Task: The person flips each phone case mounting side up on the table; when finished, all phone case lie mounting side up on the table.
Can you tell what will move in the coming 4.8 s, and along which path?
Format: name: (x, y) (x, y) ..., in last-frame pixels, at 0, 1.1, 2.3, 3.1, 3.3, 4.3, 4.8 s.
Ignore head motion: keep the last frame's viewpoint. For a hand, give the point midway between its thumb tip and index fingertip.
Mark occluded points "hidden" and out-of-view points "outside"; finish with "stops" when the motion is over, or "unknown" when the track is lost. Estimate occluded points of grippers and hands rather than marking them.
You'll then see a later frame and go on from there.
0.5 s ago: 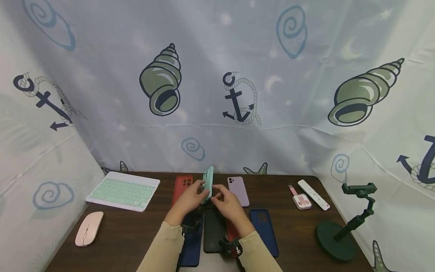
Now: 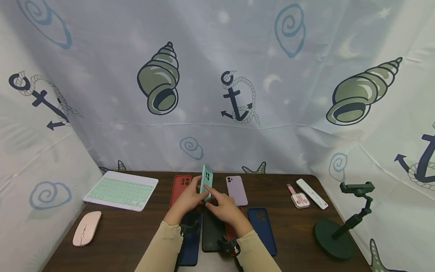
left hand: (200, 184) (195, 195) (221, 184) (226, 188) (226, 188) (229, 189) (232, 183)
right hand: (200, 194) (204, 200) (234, 188) (237, 191) (237, 191) (239, 189) (236, 187)

